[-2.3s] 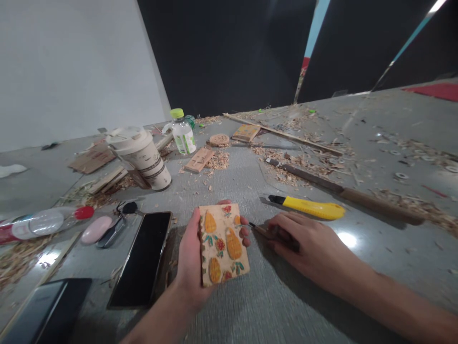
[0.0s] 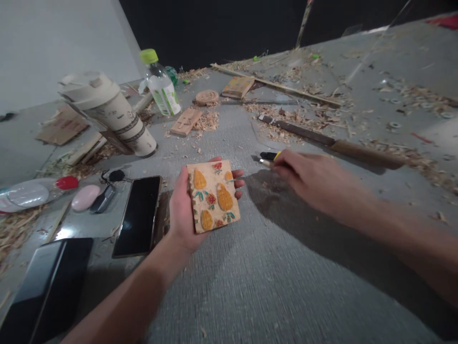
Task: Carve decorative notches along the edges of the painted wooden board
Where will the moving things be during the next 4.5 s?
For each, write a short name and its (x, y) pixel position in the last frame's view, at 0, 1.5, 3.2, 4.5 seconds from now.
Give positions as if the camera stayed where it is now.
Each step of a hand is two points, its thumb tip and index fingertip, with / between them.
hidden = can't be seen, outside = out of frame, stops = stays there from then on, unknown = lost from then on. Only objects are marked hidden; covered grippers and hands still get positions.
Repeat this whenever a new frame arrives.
painted wooden board: (213, 196) (217, 204) hidden (224, 210)
small wood-handled carving knife: (275, 166) (252, 225) (249, 235) (252, 230)
left hand: (188, 164)/(220, 159) (195, 186)/(228, 167) unknown
right hand: (276, 167)/(277, 172) (251, 226)/(252, 233) (244, 227)/(250, 259) (254, 233)/(258, 240)

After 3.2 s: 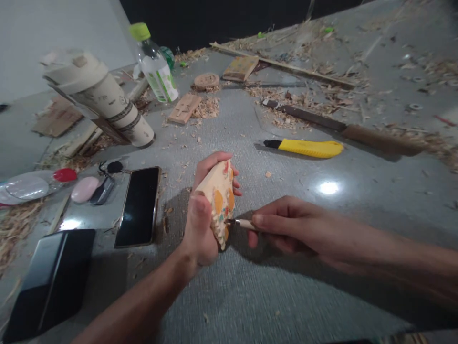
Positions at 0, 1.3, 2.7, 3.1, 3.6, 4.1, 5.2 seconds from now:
painted wooden board: hidden (224, 200) (223, 201) (222, 199) (215, 196) (217, 197) (222, 200)
small wood-handled carving knife: (251, 226) (254, 220) (254, 220) (255, 216) (254, 211) stops
right hand: (246, 218)/(252, 250) (257, 224)/(260, 230) (250, 223)/(262, 233) (248, 218)/(264, 237) (258, 214)/(258, 219) (258, 217)/(255, 219) (261, 216)/(263, 224)

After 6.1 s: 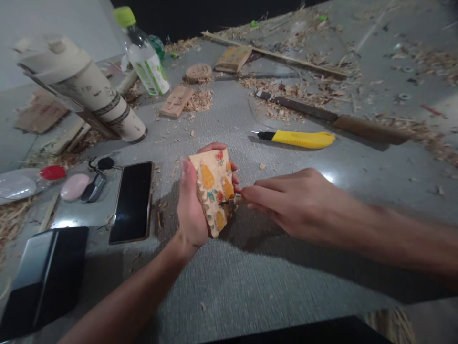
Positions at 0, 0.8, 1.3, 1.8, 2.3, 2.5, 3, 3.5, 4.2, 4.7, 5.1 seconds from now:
small wood-handled carving knife: (244, 200) (244, 203) (243, 202) (248, 202) (251, 210) (251, 209) (254, 209) (256, 210) (248, 208) (249, 207) (250, 210)
left hand: (186, 146)/(222, 148) (191, 147)/(226, 151) (191, 147)/(224, 151) (187, 149)/(222, 150) (184, 159)/(228, 149) (185, 158)/(230, 148) (203, 168)/(236, 158) unknown
right hand: (254, 203)/(252, 208) (249, 204)/(253, 214) (257, 202)/(249, 204) (260, 203)/(258, 208) (251, 214)/(271, 228) (250, 212)/(267, 226) (254, 211)/(277, 230) (259, 211)/(274, 229) (245, 206)/(262, 237) (249, 208)/(272, 228) (247, 211)/(274, 231)

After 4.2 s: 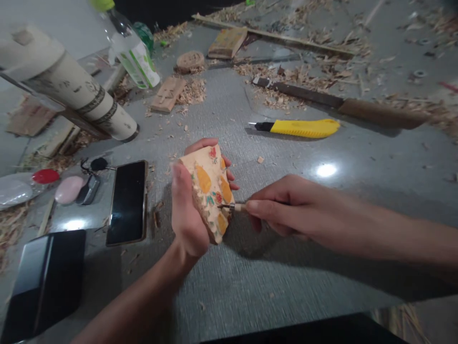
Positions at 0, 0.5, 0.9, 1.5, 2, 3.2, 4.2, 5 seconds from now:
small wood-handled carving knife: (245, 206) (245, 205) (247, 208) (245, 220) (246, 206) (251, 192) (246, 204) (250, 205)
left hand: (175, 148)/(217, 147) (169, 146)/(213, 146) (172, 153)/(221, 146) (170, 160)/(223, 146) (162, 152)/(215, 145) (168, 150)/(220, 144) (166, 146)/(217, 143) (165, 151)/(221, 144)
right hand: (241, 205)/(260, 237) (245, 207)/(271, 226) (243, 209)/(273, 230) (243, 217)/(272, 239) (241, 208)/(272, 228) (259, 197)/(257, 199) (255, 204)/(260, 216) (261, 207)/(268, 219)

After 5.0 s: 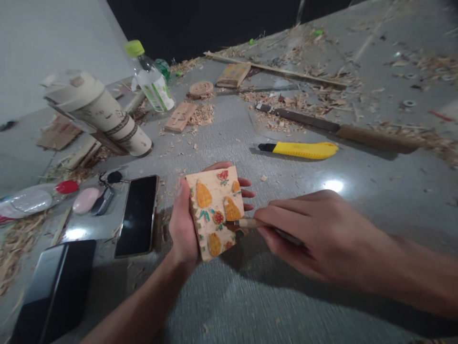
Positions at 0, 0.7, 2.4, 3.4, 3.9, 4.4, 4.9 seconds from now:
painted wooden board: (215, 211) (208, 206) (203, 201) (211, 206) (208, 203) (205, 202) (203, 200)
small wood-handled carving knife: (255, 223) (253, 221) (259, 197) (251, 191) (236, 205) (241, 226) (234, 207)
left hand: (180, 171)/(228, 165) (174, 171)/(212, 155) (167, 167)/(208, 153) (183, 169)/(217, 153) (177, 167)/(209, 149) (169, 166)/(206, 149) (164, 167)/(202, 149)
right hand: (266, 225)/(272, 237) (265, 224)/(255, 227) (269, 198)/(259, 200) (274, 203)/(250, 192) (270, 223)/(240, 213) (267, 236)/(243, 234) (267, 225)/(235, 215)

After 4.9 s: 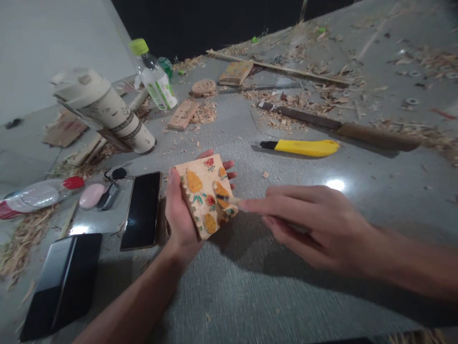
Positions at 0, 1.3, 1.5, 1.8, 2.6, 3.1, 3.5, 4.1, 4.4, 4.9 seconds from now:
small wood-handled carving knife: (236, 202) (230, 199) (240, 213) (234, 202) (233, 199) (230, 213) (225, 197) (220, 196) (219, 199) (224, 208)
left hand: (169, 163)/(205, 146) (172, 159)/(204, 149) (167, 164)/(204, 151) (167, 167)/(204, 152) (169, 165)/(200, 148) (164, 167)/(194, 151) (169, 170)/(202, 158) (162, 179)/(194, 157) (169, 171)/(193, 156) (164, 173)/(189, 159)
right hand: (268, 219)/(238, 209) (262, 218)/(234, 210) (264, 224)/(241, 221) (263, 223)/(235, 218) (263, 215)/(234, 204) (267, 228)/(230, 219) (258, 217)/(224, 199) (255, 219)/(221, 200) (257, 223)/(223, 204) (262, 233)/(226, 210)

